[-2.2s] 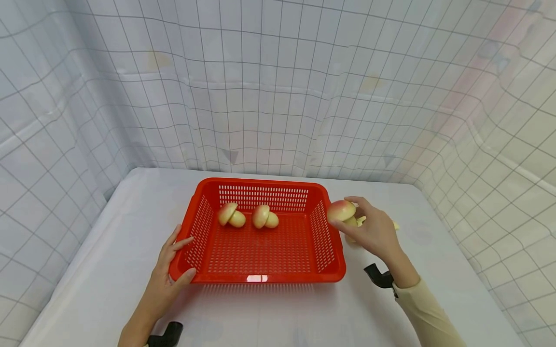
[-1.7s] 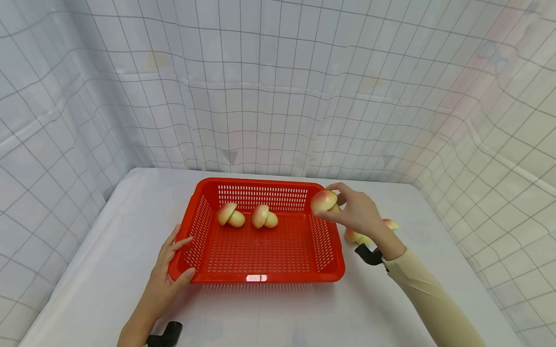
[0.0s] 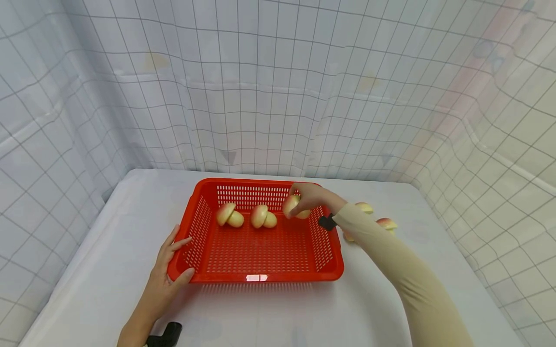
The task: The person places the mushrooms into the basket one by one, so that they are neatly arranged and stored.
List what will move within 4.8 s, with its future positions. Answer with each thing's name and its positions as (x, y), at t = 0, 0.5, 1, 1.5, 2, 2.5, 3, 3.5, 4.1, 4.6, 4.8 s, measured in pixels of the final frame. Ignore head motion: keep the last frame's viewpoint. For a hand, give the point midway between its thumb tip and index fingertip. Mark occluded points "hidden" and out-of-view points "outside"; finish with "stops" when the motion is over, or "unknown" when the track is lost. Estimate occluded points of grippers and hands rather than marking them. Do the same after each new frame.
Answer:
right hand: (280, 207) (278, 211) (277, 215) (278, 216) (280, 215) (281, 215) (281, 214) (289, 197) (350, 170) (377, 185) (379, 195)

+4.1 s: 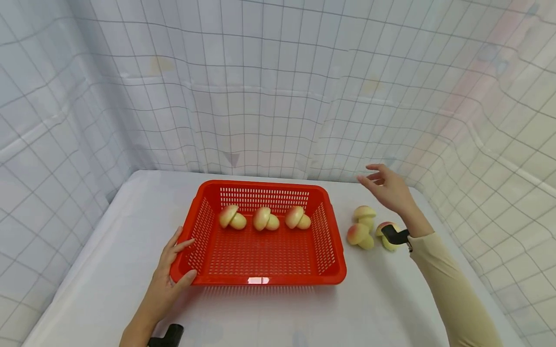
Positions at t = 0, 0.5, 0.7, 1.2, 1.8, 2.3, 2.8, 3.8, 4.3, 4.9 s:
right hand: (353, 173) (380, 187) (382, 198) (381, 215) (380, 219) (381, 223) (380, 226) (377, 229) (381, 227) (382, 223)

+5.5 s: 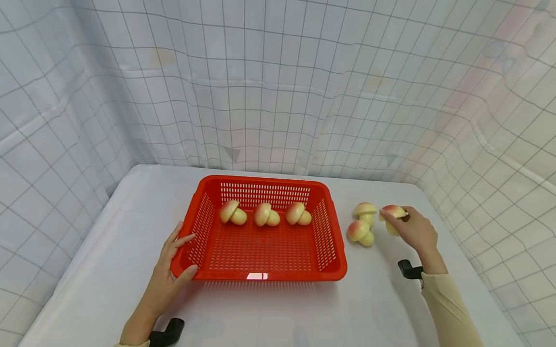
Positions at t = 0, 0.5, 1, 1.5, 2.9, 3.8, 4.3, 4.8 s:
cream toy mushroom with pink cap: (393, 219) (383, 212) (372, 208) (358, 210) (316, 214) (288, 221) (271, 228) (259, 233)
right hand: (384, 212) (372, 206) (360, 203) (343, 208) (301, 217) (271, 227) (257, 236) (245, 239)

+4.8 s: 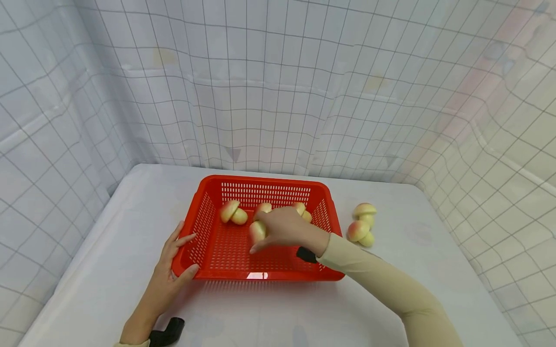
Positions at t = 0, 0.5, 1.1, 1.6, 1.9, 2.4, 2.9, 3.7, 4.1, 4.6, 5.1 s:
cream toy mushroom with pink cap: (260, 232) (246, 240) (238, 238) stops
right hand: (246, 238) (234, 245) (224, 241) (219, 240) (217, 240) (215, 240) (216, 240) (247, 216) (290, 192) (331, 194) (348, 215)

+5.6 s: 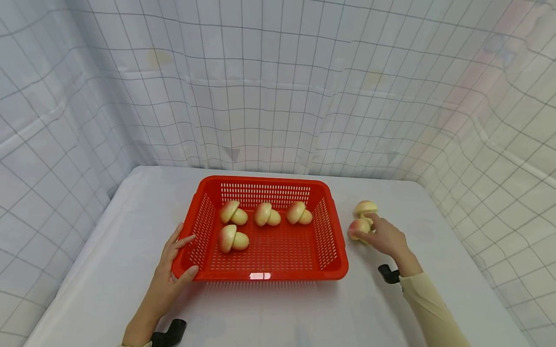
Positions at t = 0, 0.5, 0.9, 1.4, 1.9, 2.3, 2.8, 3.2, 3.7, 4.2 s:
cream toy mushroom with pink cap: (361, 229) (361, 231) (361, 231) (363, 231) (366, 226) (368, 219) (371, 214) (371, 211) (367, 206) (360, 203)
right hand: (349, 223) (349, 226) (350, 227) (353, 227) (354, 224) (357, 217) (360, 212) (359, 209) (355, 204) (347, 201)

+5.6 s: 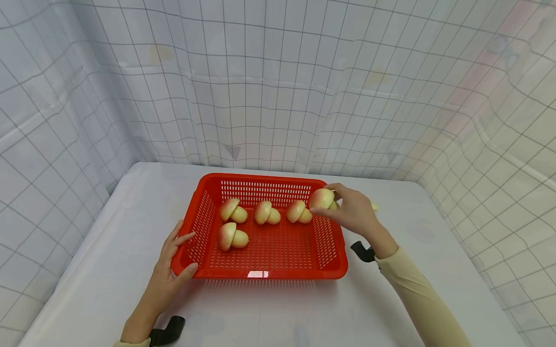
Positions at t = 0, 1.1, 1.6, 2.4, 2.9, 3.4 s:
cream toy mushroom with pink cap: (324, 201) (294, 205) (277, 210) (264, 227) (264, 234) (264, 235)
right hand: (309, 201) (279, 208) (263, 215) (251, 231) (252, 238) (252, 238)

